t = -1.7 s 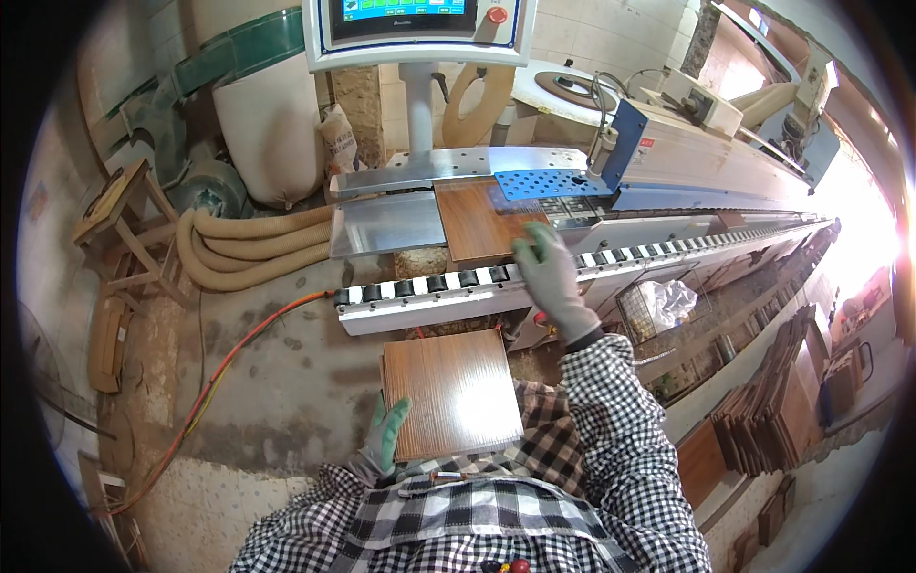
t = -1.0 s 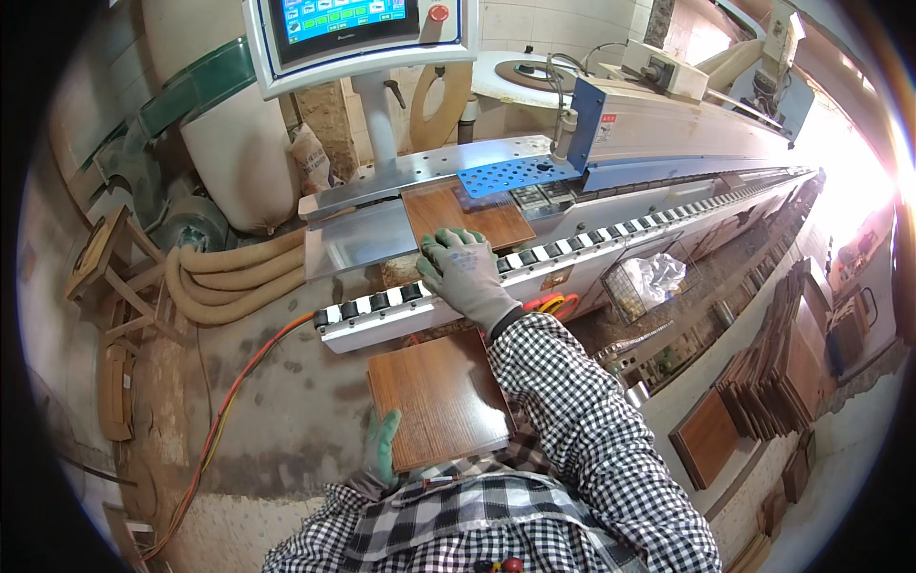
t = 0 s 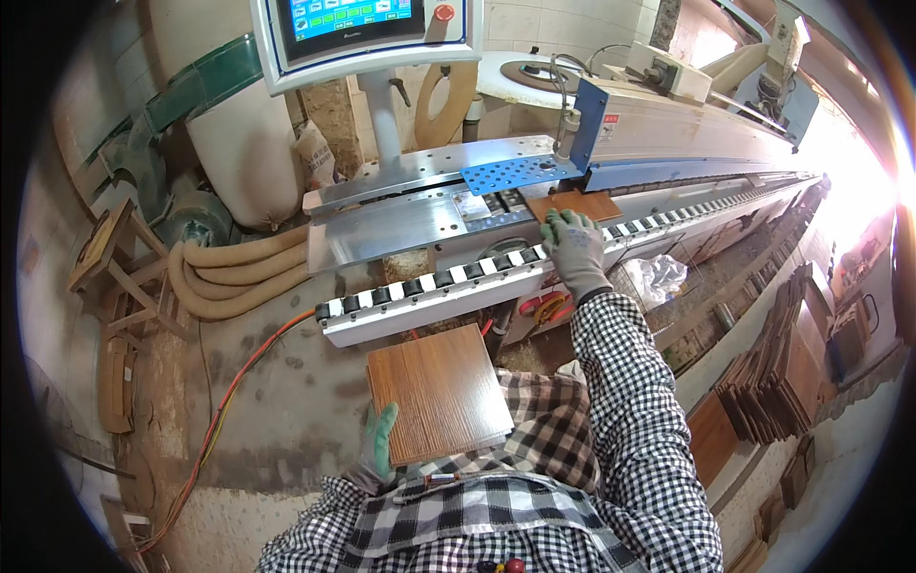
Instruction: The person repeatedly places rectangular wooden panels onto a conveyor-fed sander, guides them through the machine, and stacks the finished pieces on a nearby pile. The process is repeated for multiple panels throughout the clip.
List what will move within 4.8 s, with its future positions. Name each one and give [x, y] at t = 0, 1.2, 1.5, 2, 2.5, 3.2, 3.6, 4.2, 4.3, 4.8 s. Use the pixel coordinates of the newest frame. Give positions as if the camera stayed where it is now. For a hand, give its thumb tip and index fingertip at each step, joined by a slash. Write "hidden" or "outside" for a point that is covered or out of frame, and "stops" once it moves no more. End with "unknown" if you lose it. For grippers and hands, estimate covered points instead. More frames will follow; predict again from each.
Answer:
stack of brown wooden panels: [438, 394] [441, 399] [441, 398] [443, 398] [439, 402] [437, 398] [438, 399] [442, 399] [442, 402] [415, 405]
brown wooden panel: [571, 205] [662, 194] [662, 194] [662, 194] [662, 194] hidden hidden hidden hidden hidden
brown wooden panel: hidden [483, 271] [458, 219] [451, 216] [460, 216] [499, 208] [543, 209] [607, 204] stops
brown wooden panel: hidden hidden hidden hidden hidden hidden hidden [439, 398] [440, 400] [494, 382]
left hand: [392, 416]/[393, 392] [398, 408]/[387, 392] [393, 407]/[395, 393] [394, 407]/[393, 394] [397, 414]/[392, 392] [389, 406]/[394, 394] [408, 431]/[393, 398] [380, 403]/[407, 393] [380, 402]/[403, 393] [398, 402]/[399, 390]
right hand: [546, 230]/[555, 213] [560, 287]/[548, 280] [526, 229]/[522, 222] [426, 265]/[428, 245] [420, 261]/[423, 246] [466, 250]/[468, 233] [511, 237]/[515, 223] [508, 404]/[508, 401] [504, 419]/[505, 416] [567, 394]/[553, 397]

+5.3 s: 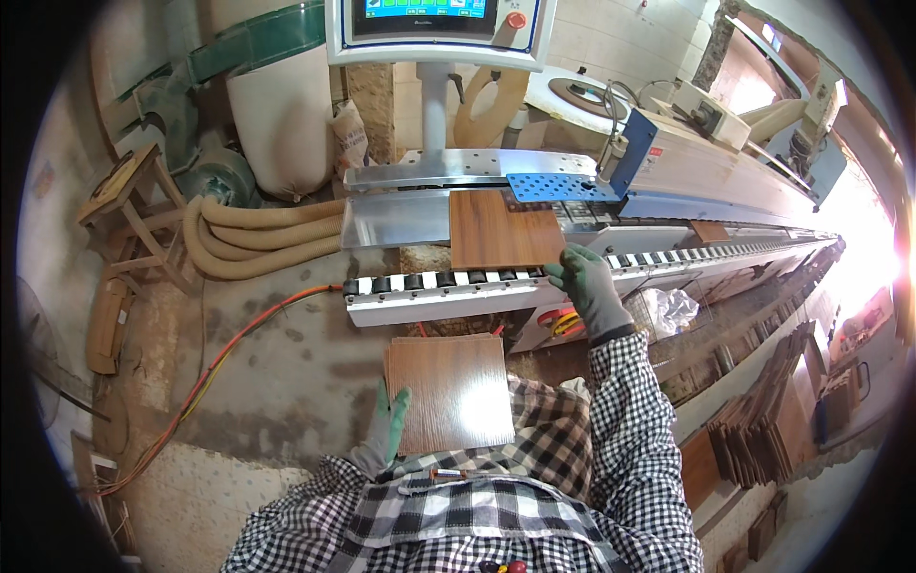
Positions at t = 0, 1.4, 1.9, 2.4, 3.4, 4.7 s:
brown wooden panel: [505, 229] [509, 217] [532, 215] [589, 226] [678, 231] [678, 231]
brown wooden panel: hidden hidden hidden hidden [468, 395] [482, 206]
right hand: [563, 250]/[557, 248] [452, 252]/[459, 238] [485, 255]/[497, 242] [553, 244]/[566, 235] [508, 419]/[503, 411] [480, 247]/[488, 233]

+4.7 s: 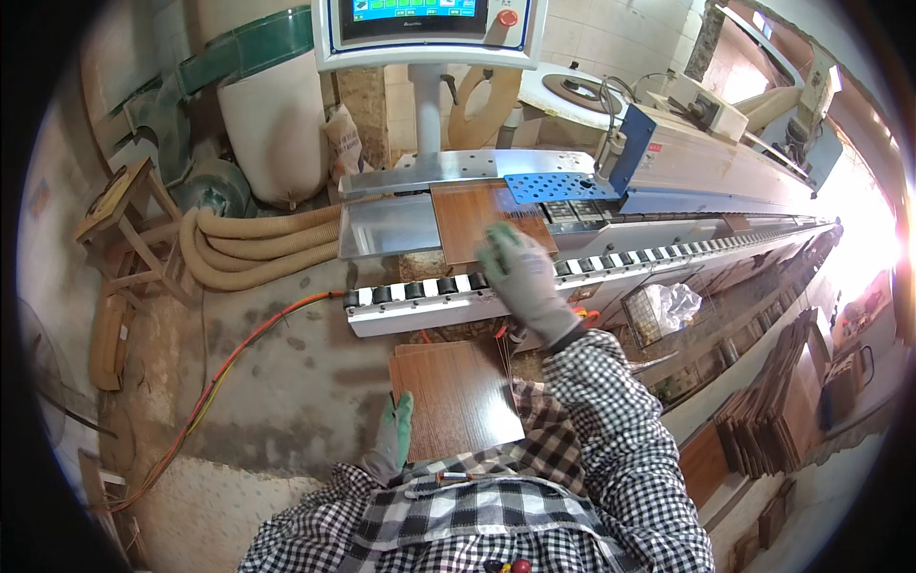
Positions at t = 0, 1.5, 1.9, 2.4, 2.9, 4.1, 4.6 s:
stack of brown wooden panels: [455, 401] [451, 400] [452, 399] [449, 399] [420, 393] [452, 395] [448, 395]
brown wooden panel: [491, 222] [589, 223] [637, 230] [705, 236] [705, 236] [705, 236] hidden
brown wooden panel: hidden hidden hidden [470, 405] [505, 405] [519, 219] [543, 220]
left hand: [409, 396]/[412, 391] [402, 396]/[408, 390] [404, 396]/[410, 390] [386, 396]/[417, 392] [405, 399]/[416, 397] stops
right hand: [483, 251]/[491, 236] [526, 249]/[535, 232] [587, 244]/[598, 234] [508, 421]/[509, 412] [557, 410]/[547, 409] [451, 259]/[459, 244] [448, 257]/[458, 243]

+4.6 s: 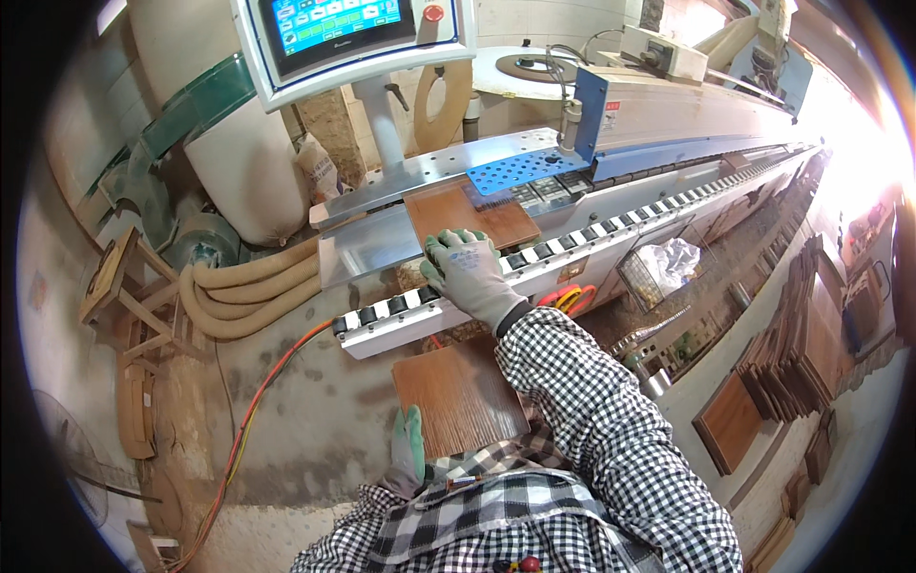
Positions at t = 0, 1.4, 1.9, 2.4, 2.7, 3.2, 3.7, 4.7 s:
stack of brown wooden panels: [459, 398] [458, 397] [466, 397] [439, 403] [465, 395] [468, 394] [461, 399] [457, 394]
brown wooden panel: [471, 218] [659, 194] [659, 194] [659, 194] [659, 194] [659, 194] [659, 194] hidden
brown wooden panel: hidden hidden [465, 404] [508, 389] [447, 301] [421, 235] [423, 231] [475, 221]
right hand: [427, 264]/[434, 248] [555, 244]/[564, 231] [523, 413]/[519, 401] [591, 392]/[581, 379] [560, 271]/[547, 269] [514, 231]/[514, 218] [419, 271]/[421, 253] [440, 264]/[440, 245]

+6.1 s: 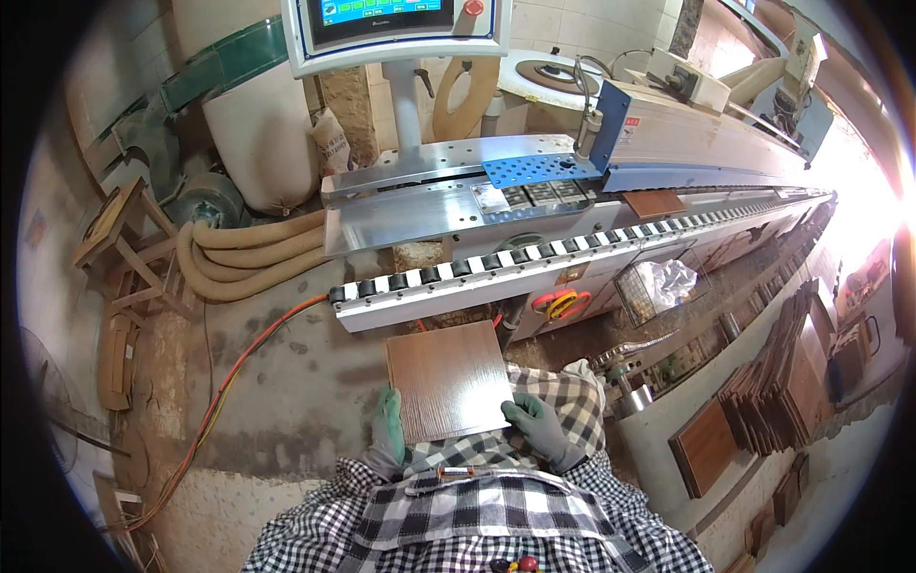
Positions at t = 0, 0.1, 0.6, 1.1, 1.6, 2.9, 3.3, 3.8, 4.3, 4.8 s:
stack of brown wooden panels: [449, 381] [449, 384] [444, 392] [449, 384] [447, 386] [444, 384] [447, 384] [446, 386] [428, 390] [451, 384]
brown wooden panel: [451, 380] [456, 381] [507, 295] [468, 208] [476, 198] [559, 197] [615, 201] [693, 196] stops
brown wooden panel: hidden hidden hidden hidden hidden hidden hidden [448, 385] [514, 360] [481, 218]
right hand: [503, 406]/[500, 405] [511, 409]/[505, 405] [592, 324]/[575, 317] [540, 227]/[538, 217] [434, 252]/[440, 235] [508, 237]/[520, 217] [567, 223]/[582, 210] [503, 410]/[500, 410] [585, 383]/[569, 375] [540, 227]/[534, 225]

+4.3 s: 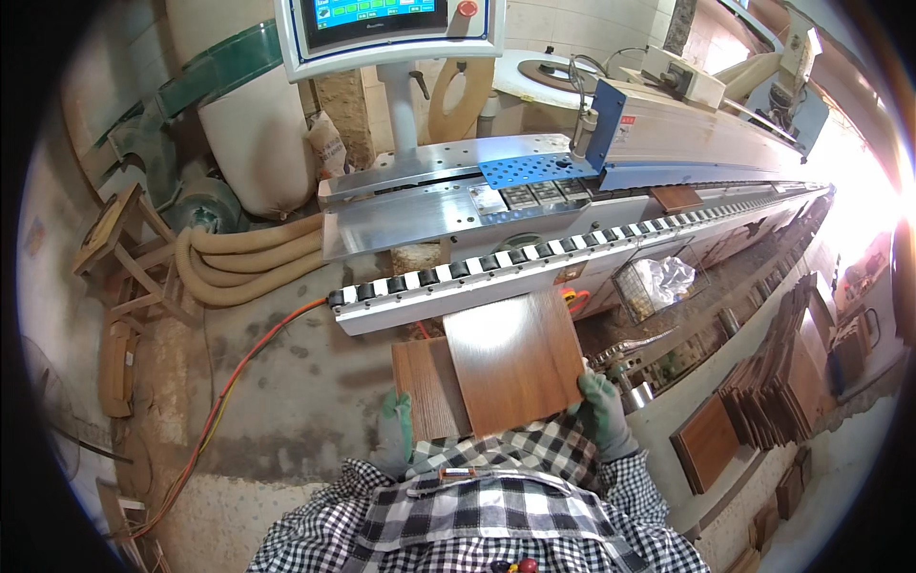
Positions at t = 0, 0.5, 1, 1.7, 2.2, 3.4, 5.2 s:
stack of brown wooden panels: [428, 391] [451, 385] [451, 386] [448, 389] [447, 385] [449, 385] [452, 217]
brown wooden panel: [514, 360] [477, 219] [471, 211] [472, 211] [504, 206] [645, 200] [645, 200]
left hand: [403, 397]/[412, 392] [404, 397]/[409, 389] [406, 398]/[410, 391] [397, 399]/[404, 394] [400, 400]/[407, 393] [406, 397]/[413, 396] [407, 261]/[402, 233]
right hand: [585, 381]/[569, 374] [537, 228]/[530, 225] [436, 257]/[444, 238] [424, 253]/[431, 239] [462, 245]/[471, 228] [495, 406]/[494, 412] [575, 399]/[587, 386]

